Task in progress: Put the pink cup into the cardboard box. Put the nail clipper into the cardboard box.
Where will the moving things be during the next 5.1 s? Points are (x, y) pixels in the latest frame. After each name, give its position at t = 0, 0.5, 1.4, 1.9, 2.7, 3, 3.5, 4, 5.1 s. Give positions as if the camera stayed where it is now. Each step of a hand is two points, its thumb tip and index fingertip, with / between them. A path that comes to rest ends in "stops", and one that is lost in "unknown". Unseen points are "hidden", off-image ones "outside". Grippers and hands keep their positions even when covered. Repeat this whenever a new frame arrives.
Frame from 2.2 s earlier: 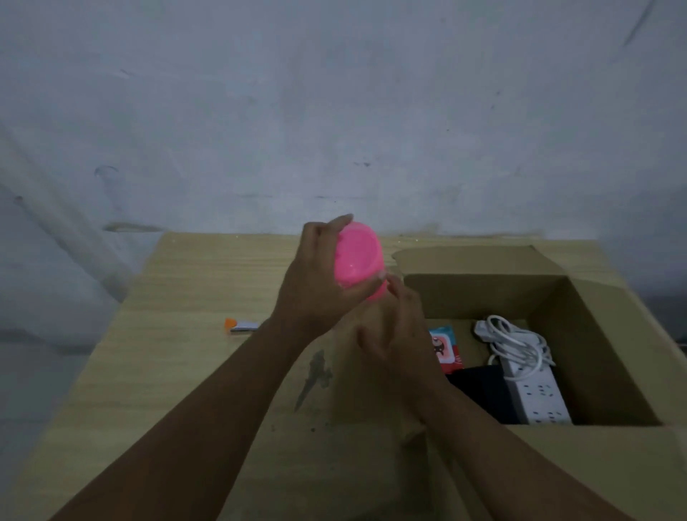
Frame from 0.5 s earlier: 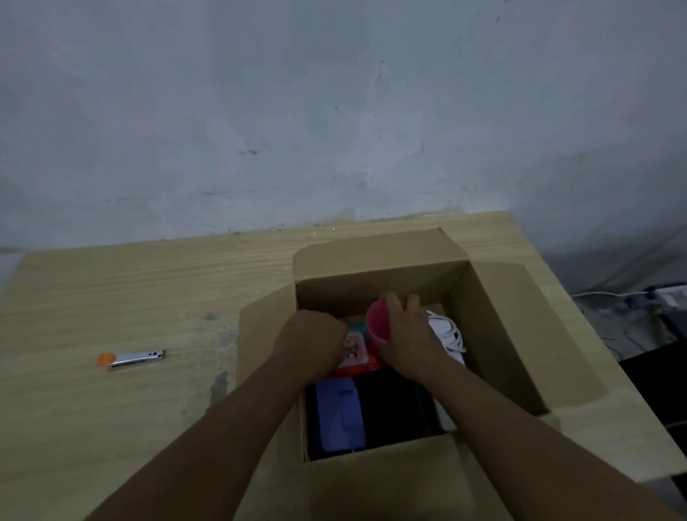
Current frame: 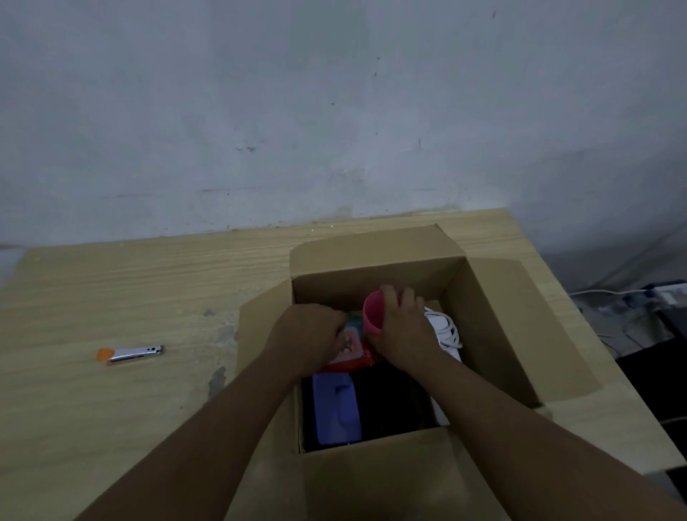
pink plastic cup: (375, 313) (373, 315) (373, 329) stops
metal nail clipper with orange tip: (131, 353) (131, 353) (131, 353) (131, 353) (160, 339) (216, 297) (305, 296) (309, 313) (314, 320)
left hand: (352, 325)/(340, 321) (330, 310)/(332, 310) (183, 363)/(189, 344) (115, 381)/(103, 336) (151, 354)/(144, 351) (218, 309)/(216, 315) (302, 312)/(301, 311) (300, 307)/(293, 298) (296, 309)/(280, 286)
right hand: (365, 330)/(383, 286) (357, 325)/(383, 277) (240, 366)/(254, 353) (234, 361)/(254, 362) (231, 349)/(243, 360) (238, 315)/(239, 295) (311, 297)/(316, 292) (316, 293)/(322, 290) (309, 324)/(311, 317)

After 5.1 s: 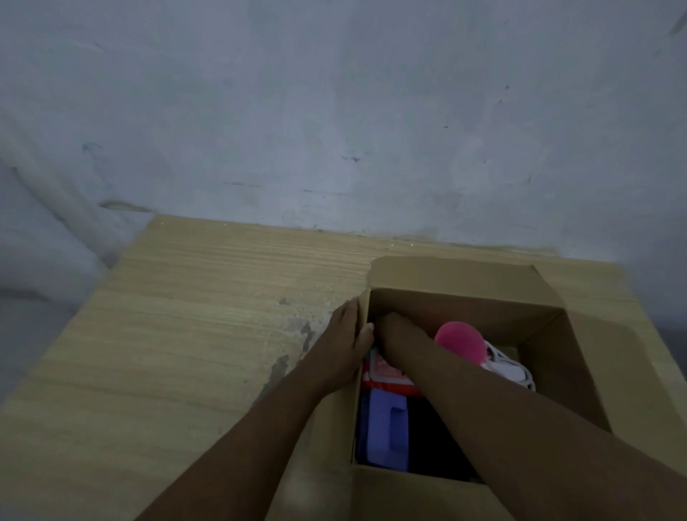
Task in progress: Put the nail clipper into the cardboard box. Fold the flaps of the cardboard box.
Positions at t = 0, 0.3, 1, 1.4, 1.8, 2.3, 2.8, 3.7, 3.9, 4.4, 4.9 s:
metal nail clipper with orange tip: (384, 335) (384, 336) (334, 299) stops
cardboard box: (472, 392) (472, 392) (472, 392) (463, 410) (466, 420) (407, 374) (382, 352) (389, 366) (380, 361) (392, 361) (391, 353)
left hand: (370, 320)/(357, 293) (373, 319)/(360, 293) (368, 321)/(362, 303) (371, 370)/(355, 332) (361, 396)/(340, 359) (302, 353)/(294, 322) (291, 322)/(282, 295) (371, 410)/(342, 400) (371, 410)/(342, 394) (310, 390)/(288, 354) (276, 336)/(203, 333)
right hand: (376, 337)/(378, 331) (398, 335)/(398, 330) (480, 317)/(470, 318) (602, 407)/(591, 396) (605, 454)/(590, 410) (520, 387)/(511, 357) (513, 359)/(528, 351) (490, 338)/(495, 318) (425, 359)/(437, 332) (412, 374)/(412, 373) (404, 370)/(407, 374)

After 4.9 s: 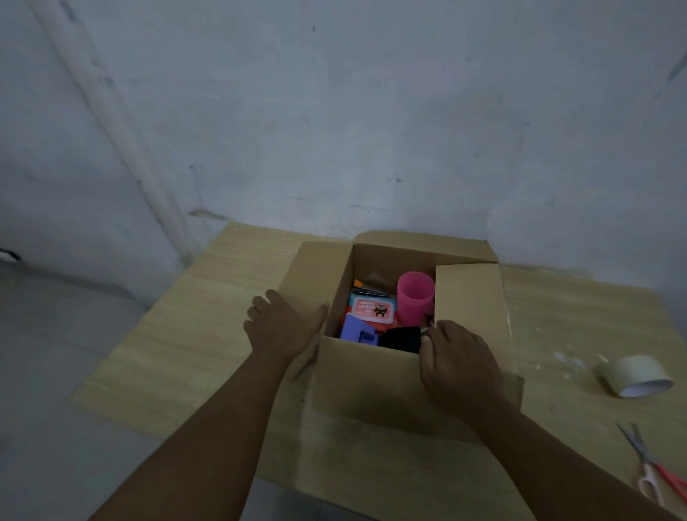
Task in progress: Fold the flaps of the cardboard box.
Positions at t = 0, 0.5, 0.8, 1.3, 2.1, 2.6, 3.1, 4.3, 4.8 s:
cardboard box: (419, 330) (422, 332) (416, 337) (415, 338) (424, 330) (415, 316) (412, 311) (418, 299) (406, 308)
left hand: (326, 304)/(271, 298) (370, 315)/(370, 299) (399, 361)/(383, 337) (357, 446)/(380, 353) (394, 300)/(376, 288) (390, 286)/(390, 274) (373, 257)/(341, 244) (351, 233)/(367, 242) (361, 270)/(339, 273)
right hand: (429, 337)/(431, 345) (428, 336)/(432, 340) (435, 363)/(442, 341) (478, 464)/(461, 389) (494, 328)/(503, 330) (467, 304)/(503, 293) (473, 276)/(506, 269) (500, 243)/(491, 246) (456, 293)/(475, 281)

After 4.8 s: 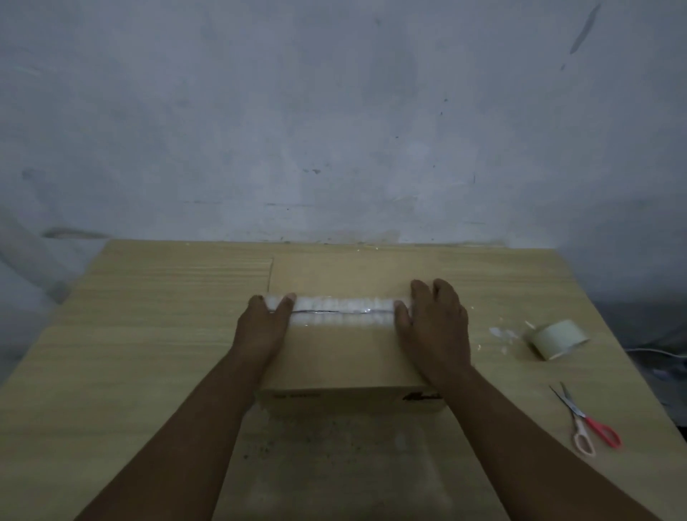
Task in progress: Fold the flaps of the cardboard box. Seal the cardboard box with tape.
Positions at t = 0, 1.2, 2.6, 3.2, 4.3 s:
cardboard box: (349, 322) (370, 327) (374, 315) stops
roll of clear tape: (558, 339) (558, 339) (546, 338) (559, 307) (321, 276)
left hand: (291, 291)/(265, 295) (361, 345)/(335, 292) (497, 318)/(451, 268) (493, 304)/(448, 259) (293, 257)/(297, 274)
right hand: (401, 301)/(417, 282) (388, 341)/(392, 303) (565, 344)/(541, 312) (566, 312)/(578, 298) (315, 271)/(328, 262)

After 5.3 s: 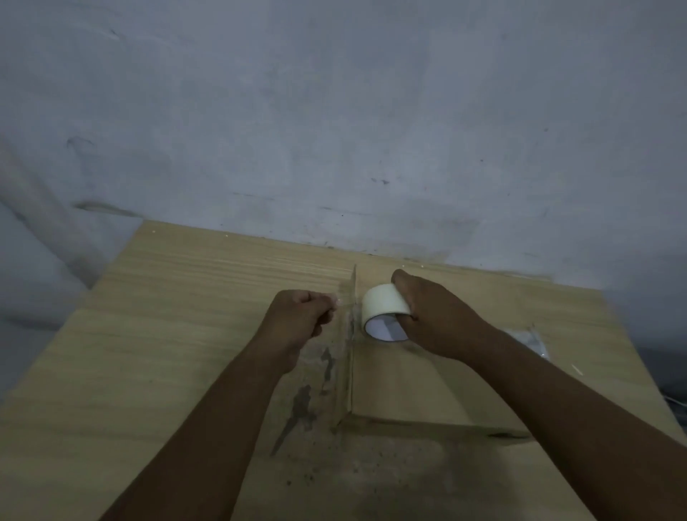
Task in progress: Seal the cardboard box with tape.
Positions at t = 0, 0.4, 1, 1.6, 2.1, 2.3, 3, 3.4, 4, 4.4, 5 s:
left hand: (334, 298)/(337, 306) (335, 299)/(341, 304) (361, 307)/(360, 304) (367, 314)/(356, 301) (348, 316)/(351, 306) (347, 305)/(345, 309) (348, 302)/(337, 314) (348, 306)/(332, 320) (334, 304)/(321, 324) (313, 321)/(299, 337) (309, 315)/(298, 329)
right hand: (398, 307)/(401, 297) (395, 305)/(397, 298) (408, 313)/(407, 300) (408, 313)/(407, 301) (402, 316)/(406, 303) (400, 315)/(404, 301) (400, 316)/(399, 302) (394, 311)/(395, 300) (390, 312)/(386, 294) (378, 317)/(375, 295) (387, 315)/(377, 296)

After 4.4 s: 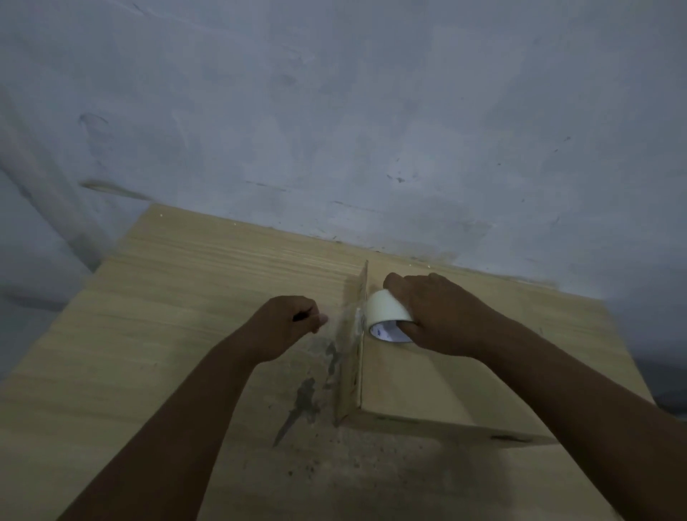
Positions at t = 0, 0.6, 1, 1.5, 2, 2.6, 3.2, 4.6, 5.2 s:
left hand: (324, 315)/(310, 331) (320, 310)/(309, 323) (330, 324)/(315, 337) (312, 322)/(304, 337) (310, 335)/(302, 346) (341, 337)/(329, 340) (339, 338)/(346, 343) (380, 348)/(369, 326) (380, 341)/(354, 303)
right hand: (392, 315)/(390, 293) (400, 314)/(392, 294) (383, 314)/(372, 282) (376, 305)/(351, 283) (391, 308)/(365, 298) (389, 309)/(363, 297) (389, 309)/(366, 293) (394, 309)/(368, 293) (402, 308)/(372, 291)

